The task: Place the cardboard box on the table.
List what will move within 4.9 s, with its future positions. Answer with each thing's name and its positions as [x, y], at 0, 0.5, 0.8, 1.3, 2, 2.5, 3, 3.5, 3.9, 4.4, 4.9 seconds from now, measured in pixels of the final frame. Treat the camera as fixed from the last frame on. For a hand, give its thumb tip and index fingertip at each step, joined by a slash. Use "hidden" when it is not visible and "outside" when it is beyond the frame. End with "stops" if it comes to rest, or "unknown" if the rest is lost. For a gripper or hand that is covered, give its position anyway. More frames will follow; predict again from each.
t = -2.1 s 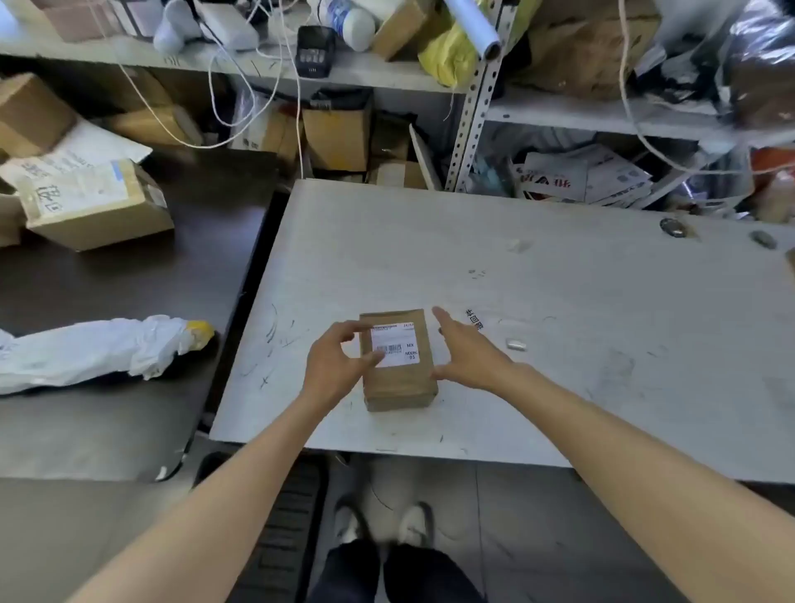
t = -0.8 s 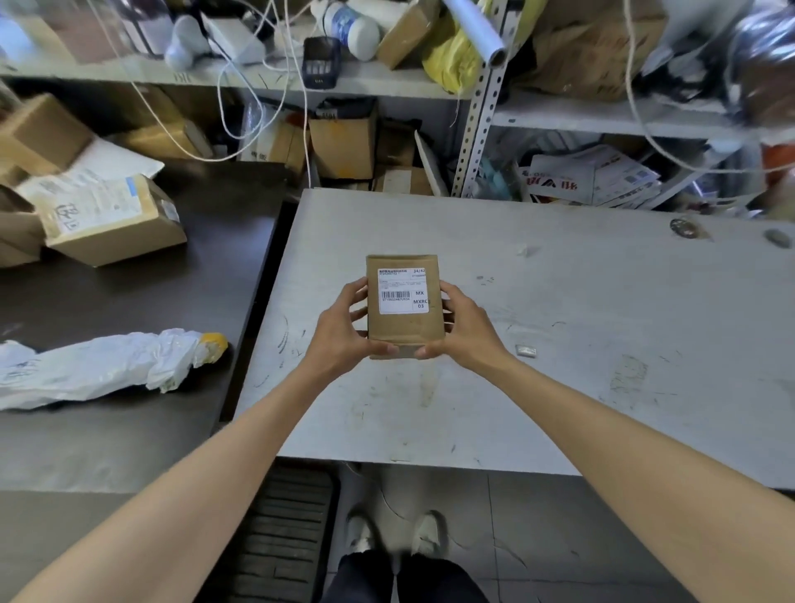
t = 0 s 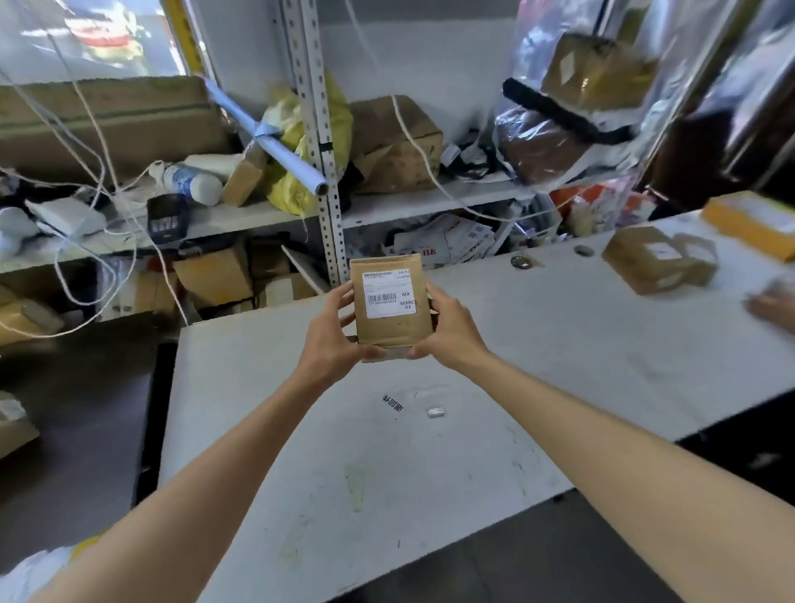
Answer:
small brown cardboard box: [391, 305] [669, 390] outside hidden hidden hidden hidden hidden hidden hidden hidden
white barcode shipping label: [389, 293] [676, 374] outside hidden hidden hidden hidden hidden hidden hidden hidden
left hand: [389, 354]/[357, 281] [627, 433]/[636, 345] outside unknown
right hand: [408, 358]/[408, 292] [647, 448]/[709, 381] outside unknown

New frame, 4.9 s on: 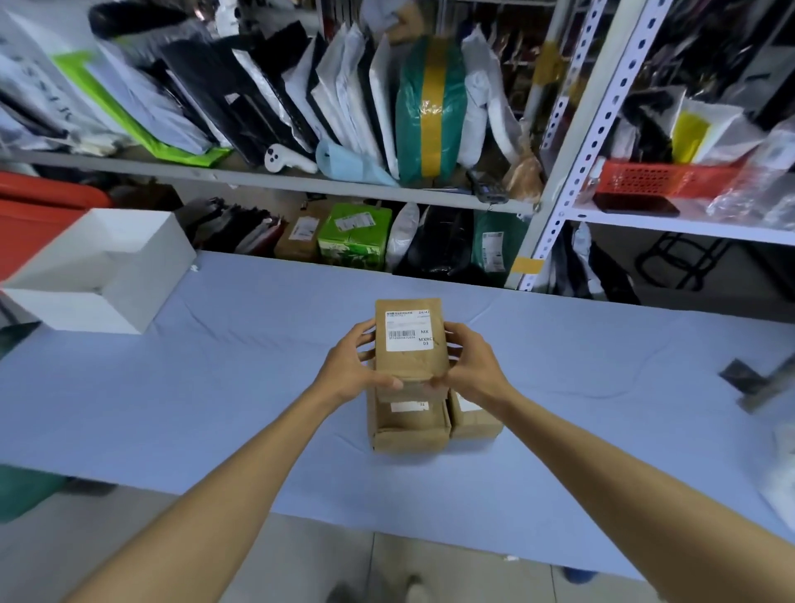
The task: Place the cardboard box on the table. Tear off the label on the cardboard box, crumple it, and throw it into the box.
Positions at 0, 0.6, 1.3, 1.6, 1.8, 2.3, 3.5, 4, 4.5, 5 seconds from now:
small brown cardboard box: [411, 346] [306, 344] [297, 400] stops
white barcode shipping label: [409, 329] [303, 329] [295, 390] stops
left hand: [402, 387]/[379, 321] [292, 379]/[284, 320] [284, 432]/[277, 380] [284, 435]/[275, 379] [284, 433]/[277, 382] [284, 418]/[282, 374] [280, 418]/[291, 385] [281, 414]/[289, 382] [284, 415]/[283, 375] [282, 411]/[290, 384]
right hand: [424, 393]/[436, 330] [310, 381]/[331, 327] [296, 440]/[321, 388] stops

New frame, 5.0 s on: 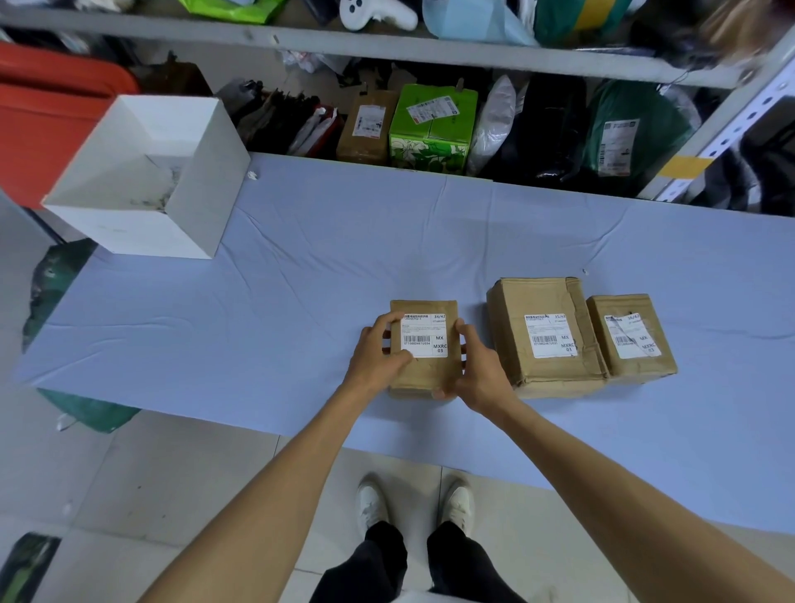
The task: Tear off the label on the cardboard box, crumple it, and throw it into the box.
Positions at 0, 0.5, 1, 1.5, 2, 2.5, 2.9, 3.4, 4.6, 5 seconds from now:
left hand: [408, 356]/[411, 324] [408, 358]/[402, 315] [399, 339]/[391, 321] [406, 318]/[404, 315] [401, 312]/[401, 318] [410, 364]/[393, 321] [413, 374]/[395, 323] [408, 325]/[402, 314] [406, 319]/[405, 315] [408, 320]/[408, 317]

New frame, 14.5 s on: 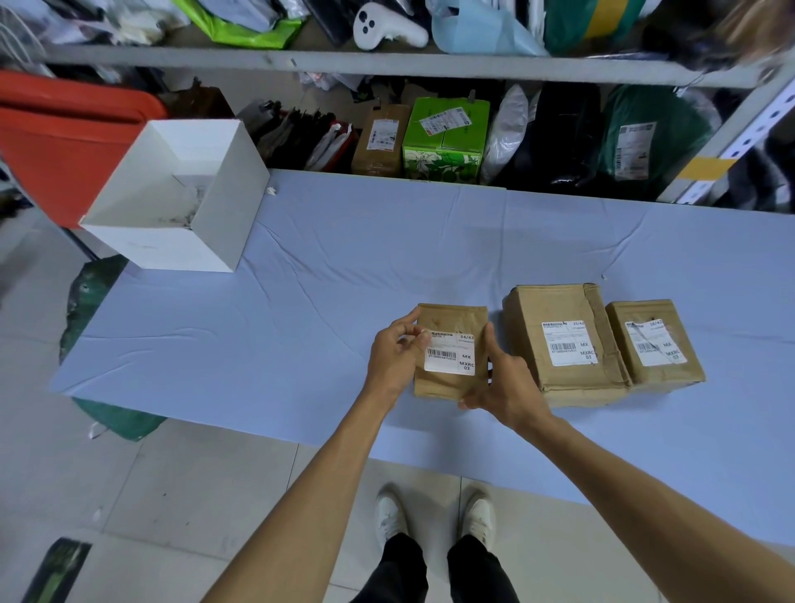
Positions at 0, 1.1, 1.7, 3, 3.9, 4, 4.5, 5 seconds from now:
small brown cardboard box: [451, 352] [452, 357] [459, 361] [441, 363] [437, 355] [437, 356] [440, 367] [440, 367]
white barcode shipping label: [448, 353] [392, 284] [413, 298] [400, 297] [395, 297] [389, 298] [427, 317] [446, 304]
left hand: [426, 331]/[429, 337] [423, 344]/[392, 292] [441, 368]/[407, 305] [413, 361]/[391, 307] [408, 347]/[388, 302] [396, 342]/[383, 304] [405, 303]/[404, 304] [442, 325]/[429, 290]
right hand: [461, 406]/[489, 316] [458, 412]/[501, 305] [472, 350]/[488, 315] [460, 332]/[475, 323] [474, 334]/[476, 305] [464, 350]/[468, 317] [455, 323]/[457, 286] [466, 322]/[466, 295]

